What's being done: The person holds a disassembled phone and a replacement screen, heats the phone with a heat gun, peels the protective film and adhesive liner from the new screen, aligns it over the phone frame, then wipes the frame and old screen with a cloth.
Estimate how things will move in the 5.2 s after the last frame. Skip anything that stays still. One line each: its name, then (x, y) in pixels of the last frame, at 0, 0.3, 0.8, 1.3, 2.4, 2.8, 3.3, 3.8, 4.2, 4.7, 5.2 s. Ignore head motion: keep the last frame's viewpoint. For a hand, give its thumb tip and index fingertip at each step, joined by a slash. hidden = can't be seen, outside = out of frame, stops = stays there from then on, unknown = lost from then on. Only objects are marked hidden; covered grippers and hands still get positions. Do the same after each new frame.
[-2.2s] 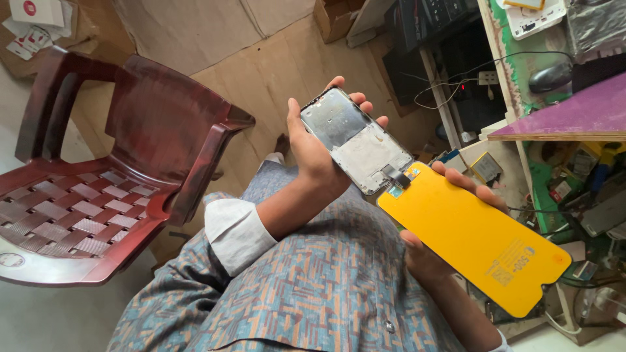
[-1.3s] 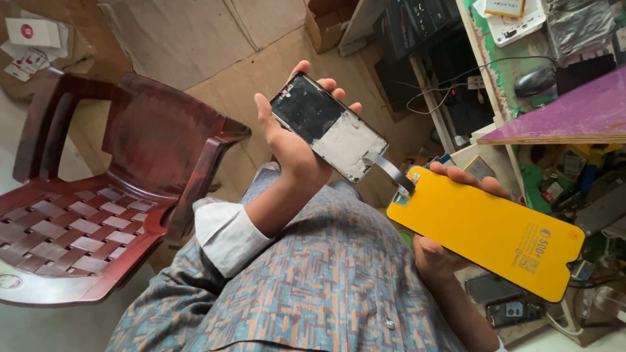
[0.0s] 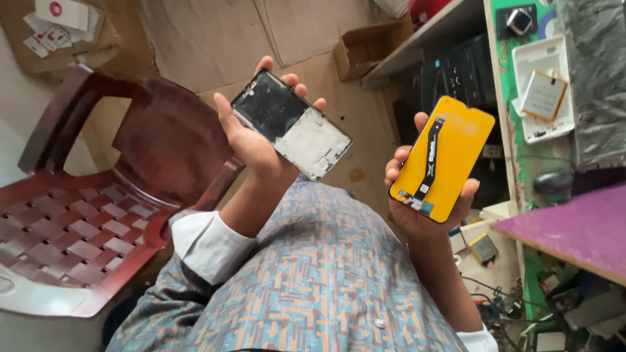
disassembled phone frame: (291, 125) (256, 86) (202, 44) outside outside outside outside outside outside outside outside
yellow-backed replacement screen: (442, 159) (401, 78) outside outside outside outside outside outside outside outside outside
left hand: (214, 96)/(266, 62) (175, 54)/(228, 22) (126, 35)/outside outside outside outside outside outside outside outside outside
right hand: (484, 187)/(422, 129) (448, 96)/(381, 61) outside outside outside outside outside outside outside outside outside

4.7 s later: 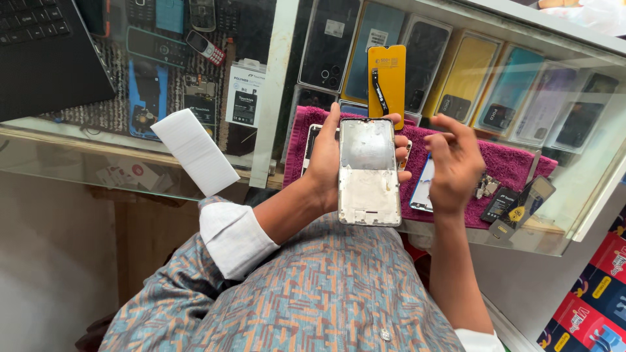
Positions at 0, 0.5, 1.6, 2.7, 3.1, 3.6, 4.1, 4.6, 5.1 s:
disassembled phone frame: (369, 171) (372, 169) (373, 178) (364, 177) (361, 179) (361, 188) (360, 191) (362, 187) (318, 165)
left hand: (332, 101)/(400, 116) (335, 94)/(405, 110) (334, 111)/(393, 123) (322, 114)/(378, 123) (321, 114)/(382, 121) (326, 112)/(391, 124) (328, 114)/(393, 126) (327, 118)/(385, 127) (278, 98)/(334, 103)
right hand: (436, 134)/(438, 118) (419, 268)/(388, 194) (491, 199)/(416, 150) (506, 162)/(406, 157) (476, 238)/(433, 158) (409, 295)/(408, 175) (543, 254)/(453, 164) (395, 290)/(364, 202) (427, 187)/(427, 167)

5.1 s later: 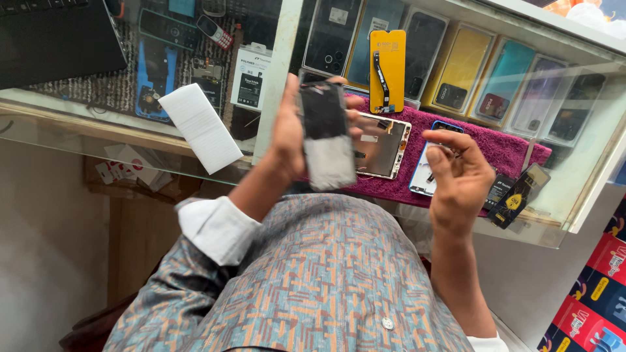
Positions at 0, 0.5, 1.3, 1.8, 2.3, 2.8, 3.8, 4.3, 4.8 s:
disassembled phone frame: (326, 134) (279, 87) (290, 84) stops
yellow-backed replacement screen: (387, 71) (387, 71) (395, 64) (362, 116) (365, 135) (365, 143) (365, 153) stops
left hand: (287, 76)/(342, 81) (246, 32)/(288, 44) (306, 52)/(301, 38) (316, 74)/(372, 65) (307, 78)/(387, 81) (313, 84)/(392, 90) (318, 96)/(389, 103) (321, 93)/(397, 103) (323, 92)/(398, 104)
right hand: (431, 155)/(430, 140) (418, 126)/(417, 127) (379, 84)/(438, 37) (354, 149)/(419, 85) (438, 192)/(463, 131) (394, 236)/(392, 175) (419, 242)/(403, 165) (417, 259)/(400, 183) (423, 267)/(396, 188)

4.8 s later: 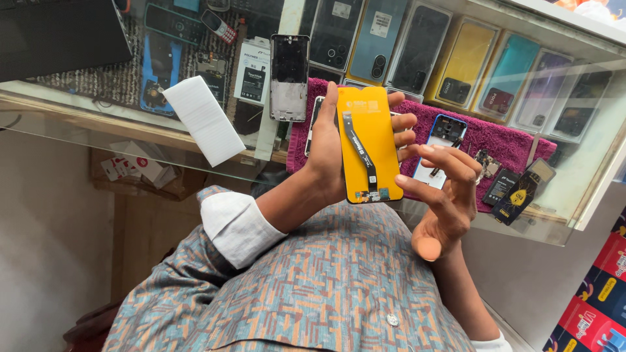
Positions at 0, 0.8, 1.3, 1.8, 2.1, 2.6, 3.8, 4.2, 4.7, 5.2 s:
yellow-backed replacement screen: (370, 145) (363, 141) (366, 151) (365, 157) stops
left hand: (324, 83)/(401, 94) (311, 97)/(369, 101) (315, 103)/(359, 121) (322, 109)/(359, 128) (324, 110)/(365, 131) (324, 111)/(363, 130) (320, 109)/(358, 131) (325, 109)/(364, 130) stops
right hand: (428, 259)/(399, 179) (387, 186)/(396, 177) (390, 182)/(396, 177) (395, 194)/(394, 181) (396, 193)/(393, 180) (393, 199)/(392, 184) (390, 198)/(390, 194) (389, 199)/(392, 188) (389, 206)/(388, 193) (387, 200)/(388, 196)

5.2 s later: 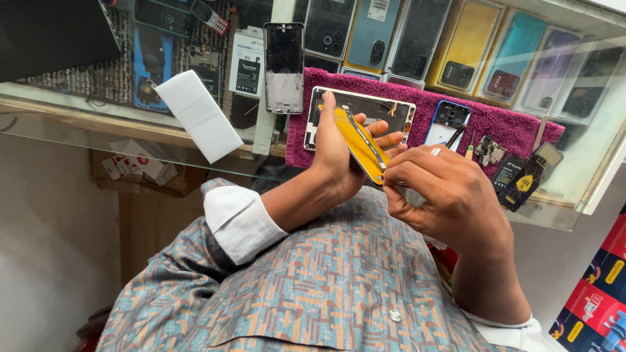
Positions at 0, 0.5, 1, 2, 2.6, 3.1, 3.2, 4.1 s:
yellow-backed replacement screen: (362, 146) (370, 148) (371, 145) (368, 137) (360, 134) (356, 118) (356, 130) (351, 124)
left hand: (321, 95)/(362, 115) (327, 94)/(371, 117) (331, 91)/(379, 114) (320, 82)/(384, 102) (319, 81)/(385, 96) (309, 77)/(386, 90) (309, 77)/(392, 87) (301, 73)/(377, 78)
right hand: (389, 185)/(390, 181) (392, 182)/(396, 179) (405, 193)/(409, 187) (553, 141)/(586, 115) outside/(370, 325) (241, 345)/(237, 301) (262, 283)/(265, 247) (361, 160)/(379, 122)

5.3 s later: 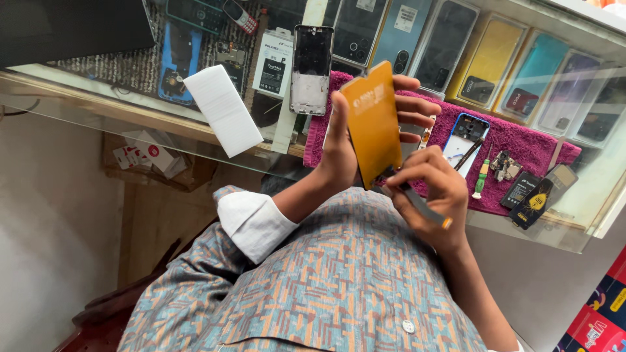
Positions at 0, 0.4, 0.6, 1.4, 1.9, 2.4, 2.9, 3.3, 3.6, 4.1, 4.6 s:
yellow-backed replacement screen: (374, 125) (367, 124) (370, 126) (383, 146) (385, 139) (394, 133) (393, 130) (425, 163) (445, 191) (487, 250) (483, 326)
left hand: (330, 96)/(410, 90) (313, 74)/(400, 78) (318, 74)/(402, 78) (346, 89)/(419, 111) (342, 80)/(426, 96) (353, 86)/(407, 95) (346, 105)/(382, 111) (381, 120)/(399, 135) (423, 170)/(427, 181) (464, 260)/(473, 247) (500, 312)/(498, 336)
right hand: (387, 187)/(392, 177) (392, 200)/(390, 194) (393, 199)/(394, 194) (407, 158)/(419, 135) (416, 174)/(413, 142) (411, 172)/(405, 159) (427, 161)/(412, 150) (494, 164)/(453, 163) (519, 199)/(475, 183) (515, 283)/(488, 253) (491, 331)/(476, 321)

